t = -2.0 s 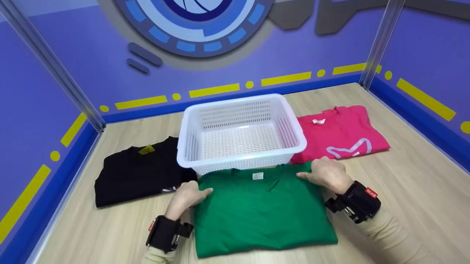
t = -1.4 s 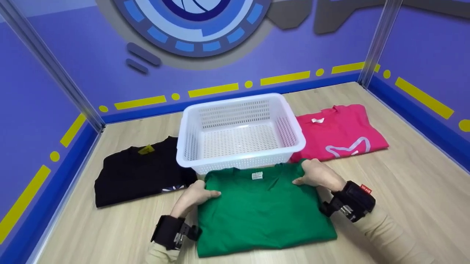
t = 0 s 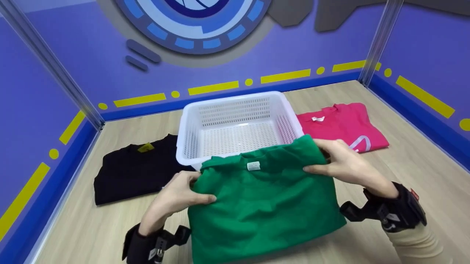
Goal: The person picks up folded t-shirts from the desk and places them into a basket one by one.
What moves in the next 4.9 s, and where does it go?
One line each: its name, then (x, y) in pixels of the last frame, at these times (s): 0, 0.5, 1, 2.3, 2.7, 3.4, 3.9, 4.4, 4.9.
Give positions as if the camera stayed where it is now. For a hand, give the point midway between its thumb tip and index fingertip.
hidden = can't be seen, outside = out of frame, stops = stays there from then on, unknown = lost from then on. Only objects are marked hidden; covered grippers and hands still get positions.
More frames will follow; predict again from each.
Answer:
green folded t-shirt: (263, 199) (258, 165) (260, 158) (261, 157) (261, 157) (256, 140) (241, 113) (240, 109) (239, 118)
left hand: (216, 196) (208, 167) (207, 160) (208, 161) (208, 160) (201, 140) (188, 110) (190, 105) (194, 115)
right hand: (303, 162) (312, 134) (319, 127) (320, 125) (320, 125) (318, 105) (301, 78) (294, 83) (290, 94)

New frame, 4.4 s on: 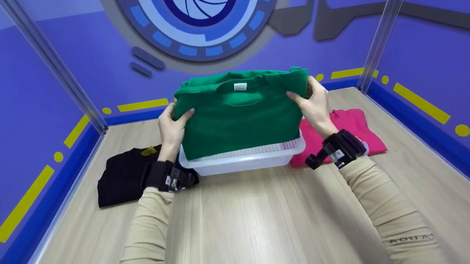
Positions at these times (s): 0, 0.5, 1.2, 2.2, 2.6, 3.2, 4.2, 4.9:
green folded t-shirt: (241, 114) (241, 122) (239, 133) (238, 139) stops
black folded t-shirt: (131, 175) (131, 175) (131, 175) (131, 175) (131, 175) (131, 175) (143, 172) (144, 171)
left hand: (193, 109) (197, 120) (204, 136) (200, 130) (202, 130) (208, 132) (177, 157) (190, 166)
right hand: (294, 89) (289, 99) (282, 118) (278, 116) (277, 118) (274, 124) (269, 161) (269, 161)

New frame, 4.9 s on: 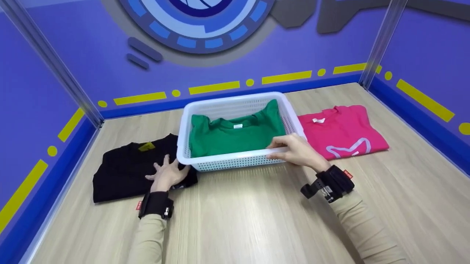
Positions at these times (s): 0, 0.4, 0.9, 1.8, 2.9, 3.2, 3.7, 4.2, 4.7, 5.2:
black folded t-shirt: (140, 169) (142, 173) (142, 186) (159, 205) (184, 206) (191, 205) (196, 205) (202, 206) stops
left hand: (188, 162) (189, 166) (192, 181) (210, 204) (232, 211) (233, 213) (238, 214) (247, 211) (200, 195) (200, 199)
right hand: (270, 158) (270, 157) (270, 157) (269, 154) (269, 154) (269, 154) (269, 154) (269, 154) (236, 183) (237, 213)

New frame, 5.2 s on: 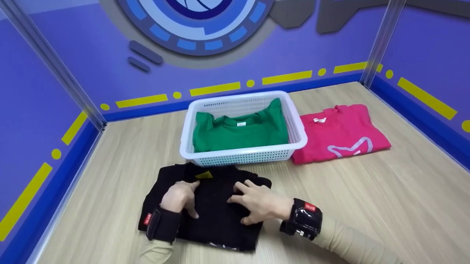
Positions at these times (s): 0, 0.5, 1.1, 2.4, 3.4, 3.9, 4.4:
black folded t-shirt: (206, 205) (222, 205) (241, 202) (243, 202) (247, 207) (248, 206) (252, 174)
left hand: (202, 200) (218, 202) (234, 202) (198, 188) (206, 189) (202, 193) (205, 175)
right hand: (239, 214) (260, 210) (279, 202) (283, 183) (279, 179) (281, 176) (293, 153)

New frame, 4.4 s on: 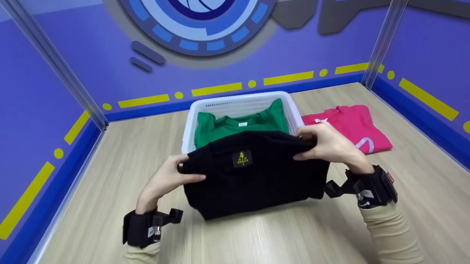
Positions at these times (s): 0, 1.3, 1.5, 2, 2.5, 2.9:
black folded t-shirt: (254, 174) (261, 155) (261, 155) (261, 155) (261, 155) (259, 151)
left hand: (207, 175) (206, 154) (206, 154) (206, 154) (206, 154) (204, 147)
right hand: (295, 153) (311, 134) (311, 135) (311, 135) (310, 135) (309, 129)

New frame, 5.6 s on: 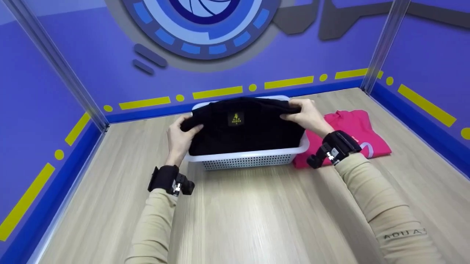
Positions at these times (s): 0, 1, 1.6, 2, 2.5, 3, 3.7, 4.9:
pink folded t-shirt with star print: (349, 131) (349, 131) (349, 131) (343, 136) (343, 139) (346, 153) (350, 164) (344, 180)
left hand: (202, 124) (203, 129) (223, 149) (227, 163) stops
right hand: (284, 117) (289, 117) (308, 123) (315, 141) (314, 151) (321, 164) (325, 177) (319, 193)

